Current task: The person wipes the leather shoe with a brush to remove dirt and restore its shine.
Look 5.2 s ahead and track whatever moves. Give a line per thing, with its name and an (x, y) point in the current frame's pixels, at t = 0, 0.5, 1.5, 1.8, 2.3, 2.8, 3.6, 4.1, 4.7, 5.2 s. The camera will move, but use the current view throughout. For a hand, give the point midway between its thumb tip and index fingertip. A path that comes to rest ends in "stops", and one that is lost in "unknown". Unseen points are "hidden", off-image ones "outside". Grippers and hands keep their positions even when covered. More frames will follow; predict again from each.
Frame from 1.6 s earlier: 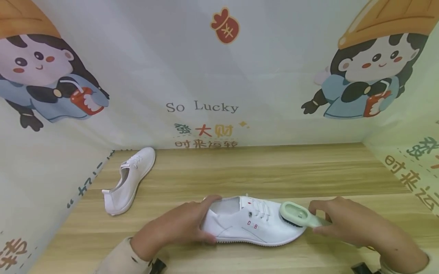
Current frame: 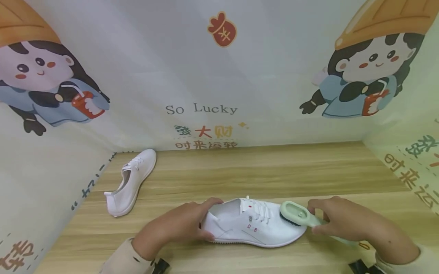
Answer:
light green shoe brush: (306, 218) (306, 219) (303, 224) (305, 217) (302, 217) (302, 218) (300, 220) (301, 223) (300, 222) (302, 207)
left hand: (214, 213) (214, 215) (213, 215) (213, 216) (213, 216) (213, 217) (209, 216) (208, 222) stops
right hand: (298, 221) (298, 223) (295, 226) (295, 220) (292, 217) (292, 218) (292, 222) (293, 225) (291, 224) (293, 208)

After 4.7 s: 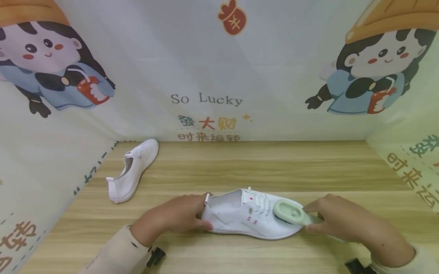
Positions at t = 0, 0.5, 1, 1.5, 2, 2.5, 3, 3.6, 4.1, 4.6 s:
white leather shoe: (252, 215) (253, 215) (255, 216) (257, 221) (259, 223) (258, 218) (255, 209) (253, 211) (251, 214) (248, 219)
light green shoe brush: (300, 215) (303, 201) (299, 196) (295, 193) (294, 194) (293, 193) (292, 190) (291, 191) (290, 192) (286, 199)
left hand: (208, 212) (208, 211) (208, 212) (213, 217) (211, 218) (209, 208) (210, 202) (208, 200) (210, 191) (211, 201)
right hand: (291, 217) (294, 202) (289, 193) (286, 187) (285, 188) (284, 188) (284, 187) (283, 188) (283, 189) (278, 195)

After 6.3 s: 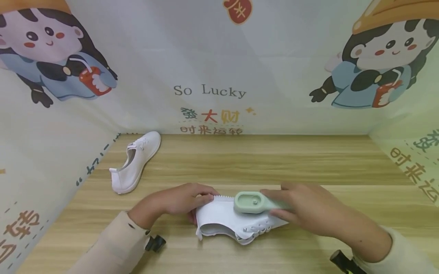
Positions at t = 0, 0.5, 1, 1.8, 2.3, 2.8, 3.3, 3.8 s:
light green shoe brush: (261, 202) (261, 209) (243, 212) (278, 203) (269, 205) (245, 212) (251, 208) (284, 202)
right hand: (255, 198) (255, 204) (240, 206) (272, 199) (264, 200) (241, 207) (247, 202) (278, 198)

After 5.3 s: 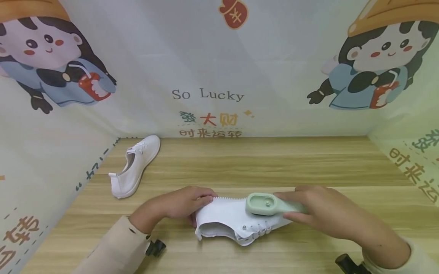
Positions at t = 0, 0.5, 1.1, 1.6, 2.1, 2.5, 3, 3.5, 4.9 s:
white leather shoe: (246, 218) (246, 225) (246, 230) (247, 222) (248, 218) (247, 222) (246, 224) (247, 219) (246, 223)
light green shoe brush: (274, 205) (261, 211) (240, 218) (266, 208) (283, 205) (266, 207) (246, 210) (278, 205) (247, 209)
right hand: (267, 201) (256, 206) (236, 212) (261, 204) (276, 202) (260, 203) (243, 206) (273, 201) (244, 205)

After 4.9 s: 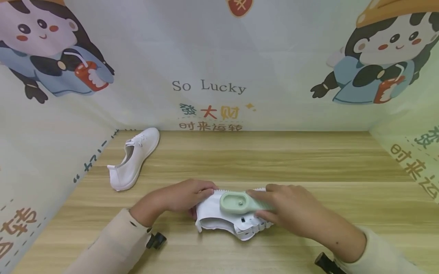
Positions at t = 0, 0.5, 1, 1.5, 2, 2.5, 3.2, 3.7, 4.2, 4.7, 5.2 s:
white leather shoe: (246, 217) (245, 216) (248, 202) (249, 202) (253, 199) (258, 190) (269, 166) (279, 156) (283, 153) stops
light green shoe brush: (247, 203) (265, 203) (279, 201) (275, 217) (278, 238) (280, 238) (280, 227) (280, 225) (282, 222) stops
left hand: (212, 191) (212, 192) (212, 186) (203, 196) (207, 195) (217, 193) (234, 180) (247, 173) (251, 168) (218, 149) (141, 143)
right hand: (244, 198) (261, 198) (276, 196) (271, 210) (271, 228) (272, 230) (274, 221) (275, 219) (276, 217) stops

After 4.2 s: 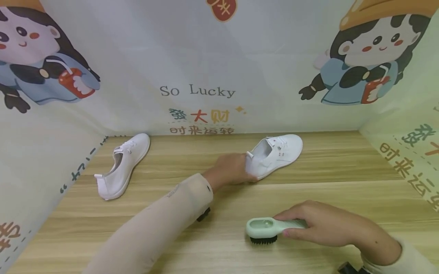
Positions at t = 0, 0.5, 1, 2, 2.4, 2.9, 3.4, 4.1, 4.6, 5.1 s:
white leather shoe: (123, 166) (123, 166) (125, 166) (129, 167) (141, 172) (163, 184) (197, 204) (235, 210) (253, 214) (252, 214)
light green shoe brush: (274, 227) (275, 224) (273, 224) (273, 224) (275, 219) (275, 220) (275, 230) (275, 238) stops
left hand: (243, 171) (209, 153) (130, 150) (124, 170) (132, 177) (148, 190) (173, 205) (207, 208) (222, 212) (211, 205)
right hand: (267, 222) (269, 218) (267, 219) (268, 217) (268, 213) (269, 213) (269, 224) (268, 230) stops

